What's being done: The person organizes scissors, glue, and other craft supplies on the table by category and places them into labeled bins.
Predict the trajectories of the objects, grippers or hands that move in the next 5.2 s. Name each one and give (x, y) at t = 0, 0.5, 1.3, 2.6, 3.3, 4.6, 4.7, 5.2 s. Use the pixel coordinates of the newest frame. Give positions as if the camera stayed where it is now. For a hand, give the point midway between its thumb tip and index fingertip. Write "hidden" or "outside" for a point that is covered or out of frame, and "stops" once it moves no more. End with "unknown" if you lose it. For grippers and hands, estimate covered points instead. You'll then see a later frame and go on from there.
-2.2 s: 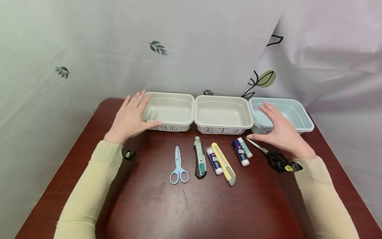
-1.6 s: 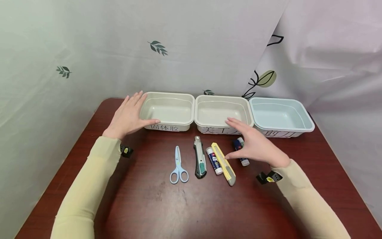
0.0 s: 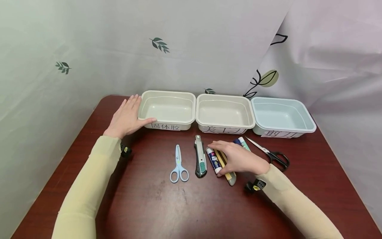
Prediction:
purple glue stick with white cap: (214, 161) (214, 160) (204, 127) (184, 114) stops
right hand: (210, 162) (209, 161) (201, 125) (186, 97) (200, 95) (240, 113) (242, 116) (244, 129)

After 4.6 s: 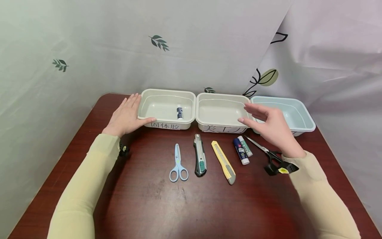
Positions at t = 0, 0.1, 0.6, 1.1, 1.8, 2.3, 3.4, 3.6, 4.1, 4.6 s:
glue stick with dark blue cap: (241, 151) (241, 151) (241, 151) (241, 151) (241, 151) (239, 151) (229, 152) (229, 152) (232, 146) (234, 133)
right hand: (240, 112) (242, 115) (244, 128) (243, 139) (241, 148) (236, 151) (225, 149) (226, 148) (228, 142) (231, 128)

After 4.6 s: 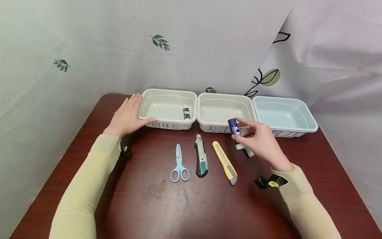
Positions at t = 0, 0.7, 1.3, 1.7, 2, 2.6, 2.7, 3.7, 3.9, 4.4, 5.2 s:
glue stick with dark blue cap: (236, 133) (223, 114) (207, 101) (199, 99) (192, 100) (152, 112) stops
right hand: (233, 129) (220, 107) (204, 94) (196, 92) (189, 93) (183, 93) (183, 94) (192, 95) (198, 97) (214, 102) (241, 113)

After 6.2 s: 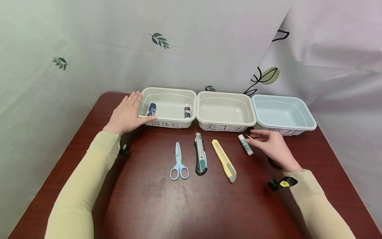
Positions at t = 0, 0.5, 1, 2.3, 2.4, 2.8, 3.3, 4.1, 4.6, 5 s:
green and white glue stick: (245, 145) (245, 145) (245, 145) (238, 143) (236, 143) (229, 140) (216, 132) (198, 102) (194, 95) (190, 98)
right hand: (247, 137) (245, 141) (243, 142) (237, 140) (235, 139) (226, 137) (213, 128) (197, 96) (192, 89) (188, 92)

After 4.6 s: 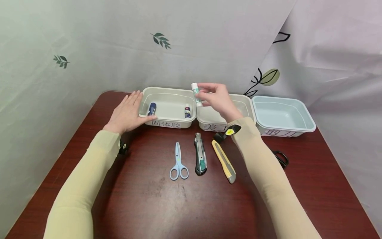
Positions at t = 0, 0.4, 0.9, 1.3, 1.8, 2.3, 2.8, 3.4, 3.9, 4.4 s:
green and white glue stick: (197, 95) (193, 98) (181, 112) stops
right hand: (193, 89) (189, 93) (189, 91) (188, 92) (192, 96) (202, 107) (214, 123) (224, 137) (224, 149) (223, 159)

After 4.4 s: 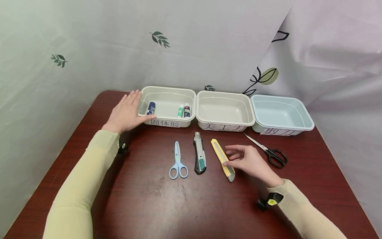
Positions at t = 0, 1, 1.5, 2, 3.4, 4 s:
yellow utility knife: (223, 160) (223, 155) (224, 154) (228, 147) (239, 95) (231, 87)
right hand: (223, 157) (225, 159) (228, 159) (230, 151) (241, 99) (234, 91)

